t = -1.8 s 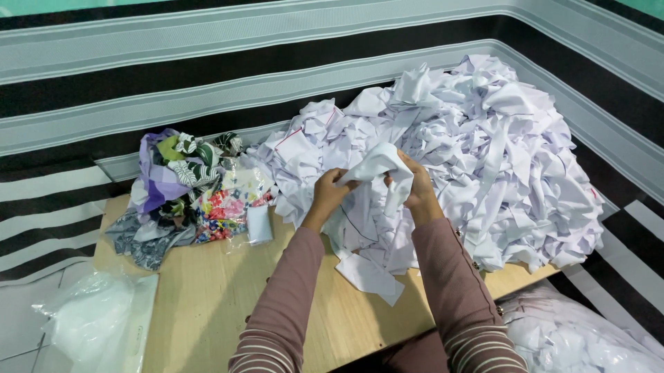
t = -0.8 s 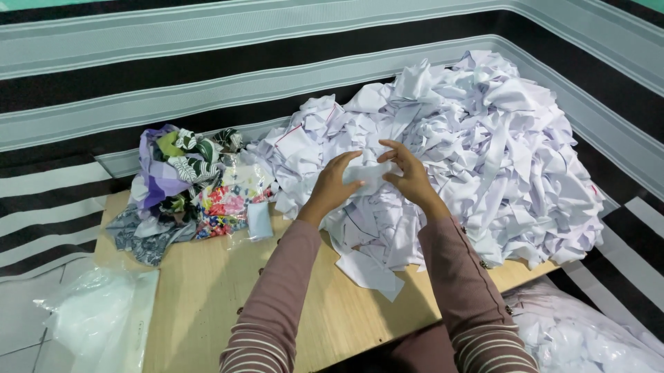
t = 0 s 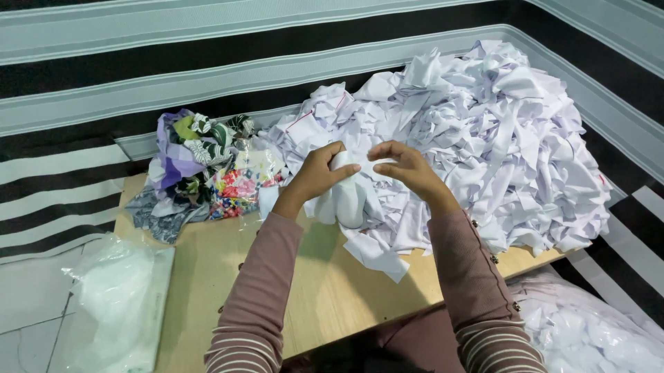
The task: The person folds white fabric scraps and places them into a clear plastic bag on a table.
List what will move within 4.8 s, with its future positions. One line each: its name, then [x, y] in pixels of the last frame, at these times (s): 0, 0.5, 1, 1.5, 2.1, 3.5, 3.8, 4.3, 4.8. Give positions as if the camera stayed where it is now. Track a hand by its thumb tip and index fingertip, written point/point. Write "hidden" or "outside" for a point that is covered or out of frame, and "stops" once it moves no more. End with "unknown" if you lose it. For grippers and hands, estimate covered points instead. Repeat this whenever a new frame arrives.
wide white fabric scrap: [348, 192] [295, 255] [257, 256] [256, 267] [269, 271] [248, 267] stops
narrow white fabric strip: hidden hidden hidden hidden hidden hidden [370, 169] [382, 161] [385, 152]
left hand: [356, 168]/[345, 166] [288, 254]/[280, 231] [240, 279]/[243, 280] [239, 294]/[248, 291] [230, 270]/[218, 273] [331, 219]/[331, 205] [358, 182]/[361, 169] [372, 165]/[372, 159] [353, 142]/[356, 143]
right hand: [373, 170]/[371, 155] [318, 234]/[315, 223] [320, 242]/[308, 245] [320, 272]/[315, 276] [320, 228]/[325, 224] [372, 184]/[364, 178] [380, 180]/[381, 166] [392, 156]/[391, 159] [412, 148]/[413, 144]

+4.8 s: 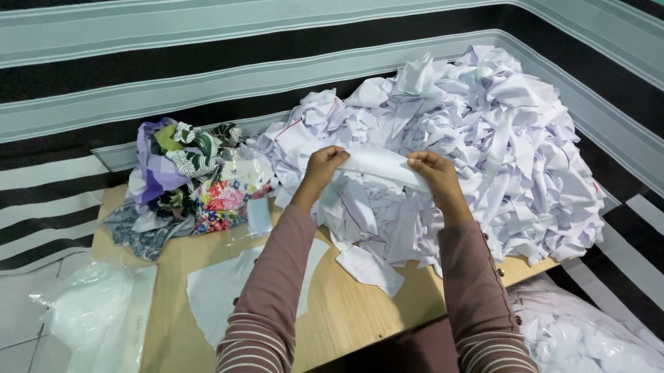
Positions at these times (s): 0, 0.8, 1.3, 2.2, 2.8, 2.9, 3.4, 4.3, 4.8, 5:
wide white fabric scrap: [228, 290] [228, 290] [228, 290] [236, 303] [233, 307] [233, 310] [233, 313] [225, 314] [229, 307] [230, 305]
narrow white fabric strip: [380, 166] [265, 244] [249, 269] [254, 274] [254, 274] [254, 274] hidden hidden hidden hidden
left hand: [347, 154]/[350, 154] [222, 251]/[223, 250] [219, 292]/[213, 289] [199, 265]/[191, 266] [199, 278]/[202, 268] [197, 281]/[203, 275] [202, 284]/[204, 285] [264, 310]/[259, 306] [229, 309]/[232, 291] [222, 300]/[222, 283]
right hand: [408, 162]/[408, 157] [314, 229]/[308, 212] [296, 255]/[291, 239] [310, 231]/[312, 227] [312, 241]/[310, 228] [315, 242]/[313, 233] [317, 240]/[311, 238] [297, 312]/[292, 301] [295, 273]/[296, 267] [298, 269]/[298, 265]

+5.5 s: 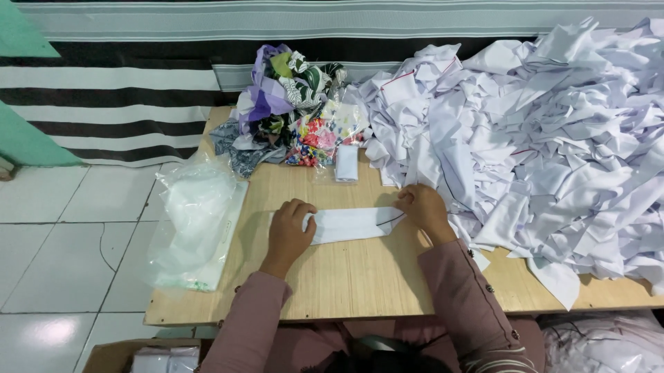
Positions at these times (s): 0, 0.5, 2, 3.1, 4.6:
wide white fabric scrap: [342, 224] [324, 225] [322, 226] [333, 224] [332, 222]
left hand: [310, 219]/[314, 213] [363, 234]/[365, 228] [347, 217]/[347, 212] [322, 219]/[323, 210] [294, 216]/[278, 210]
right hand: [396, 204]/[401, 197] [388, 216]/[395, 211] [366, 219]/[365, 207] [358, 225]/[361, 210] [366, 216]/[373, 208]

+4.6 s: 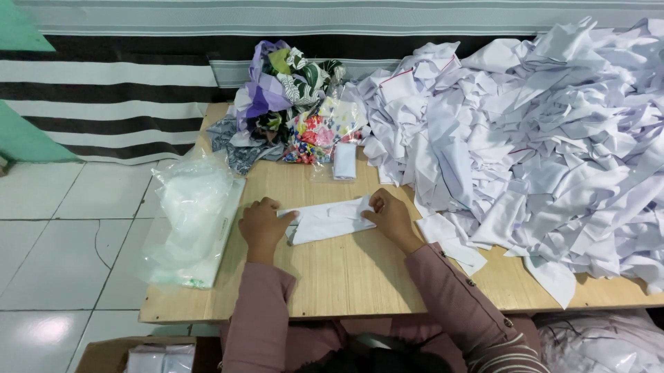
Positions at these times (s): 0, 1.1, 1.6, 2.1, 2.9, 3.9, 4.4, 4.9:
wide white fabric scrap: [330, 220] [349, 216] [361, 214] [361, 211] [352, 212] [348, 215] [349, 215] [360, 213]
left hand: [292, 213]/[276, 208] [339, 215]/[329, 192] [360, 190]/[348, 191] [358, 236]/[350, 221] [336, 241]/[337, 226] [347, 216]/[325, 206] [341, 215]/[330, 222] [351, 199]/[352, 204]
right hand: [364, 214]/[371, 206] [364, 215]/[370, 207] [367, 201]/[369, 206] [367, 209]/[374, 197] [365, 224]/[369, 220] [342, 220]/[352, 197] [357, 207]/[351, 194] [359, 204]/[363, 191]

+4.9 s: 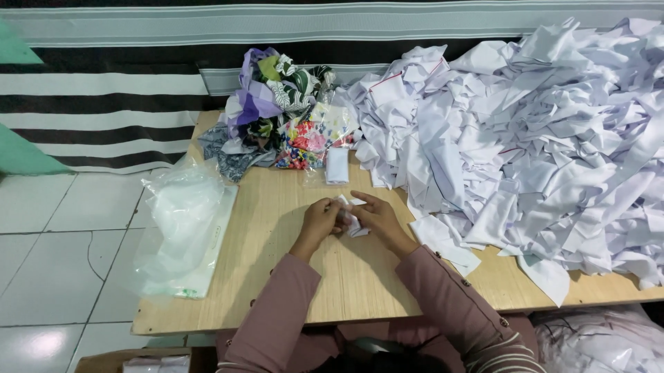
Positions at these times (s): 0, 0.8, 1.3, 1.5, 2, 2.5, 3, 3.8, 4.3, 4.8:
left hand: [342, 203]/[344, 207] [343, 220]/[341, 215] [345, 224]/[338, 214] [345, 224]/[334, 212] [346, 236]/[343, 222] [342, 224]/[344, 214] [347, 206]/[341, 198] [355, 220]/[342, 213] [354, 221]/[344, 214] [354, 206]/[345, 200]
right hand: [350, 207]/[354, 195] [354, 227]/[346, 206] [357, 236]/[358, 227] [356, 233]/[355, 228] [354, 249]/[357, 233] [359, 229]/[358, 219] [366, 214]/[367, 209] [366, 219]/[368, 214] [364, 217]/[365, 207] [362, 203]/[355, 194]

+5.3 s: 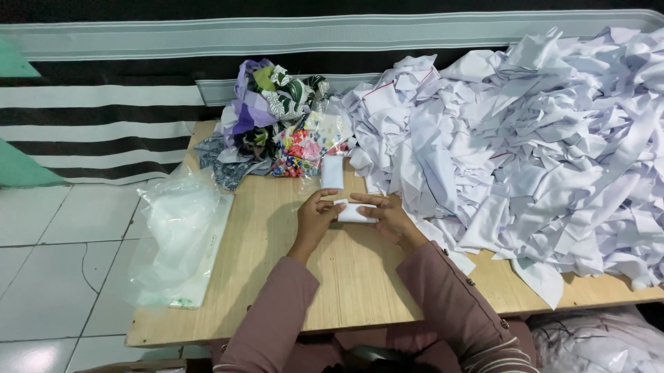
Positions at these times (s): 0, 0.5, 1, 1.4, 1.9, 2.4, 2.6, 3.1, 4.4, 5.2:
wide white fabric scrap: [355, 211] [375, 194] [386, 185] [383, 187] [370, 198] [367, 202] [368, 201] [351, 202] [332, 209] [329, 211]
small clear plastic bag with folded fabric: [329, 159] [329, 158] [310, 186] [298, 201] [300, 198] [305, 201] [312, 202] [319, 206] [328, 220] [335, 221]
left hand: [344, 205]/[337, 193] [350, 199]/[347, 179] [290, 202]/[297, 199] [331, 193]/[323, 194] [341, 207]/[336, 211] [347, 205]/[343, 212] [360, 210]/[355, 213] [365, 226]/[359, 221] [380, 237]/[375, 234] [339, 218]/[334, 208]
right hand: [359, 210]/[354, 194] [377, 193]/[377, 181] [389, 184]/[391, 174] [386, 184]/[388, 174] [373, 196]/[372, 183] [367, 199]/[374, 187] [361, 203]/[365, 192] [366, 207]/[361, 188] [362, 212]/[354, 202] [358, 217]/[347, 209]

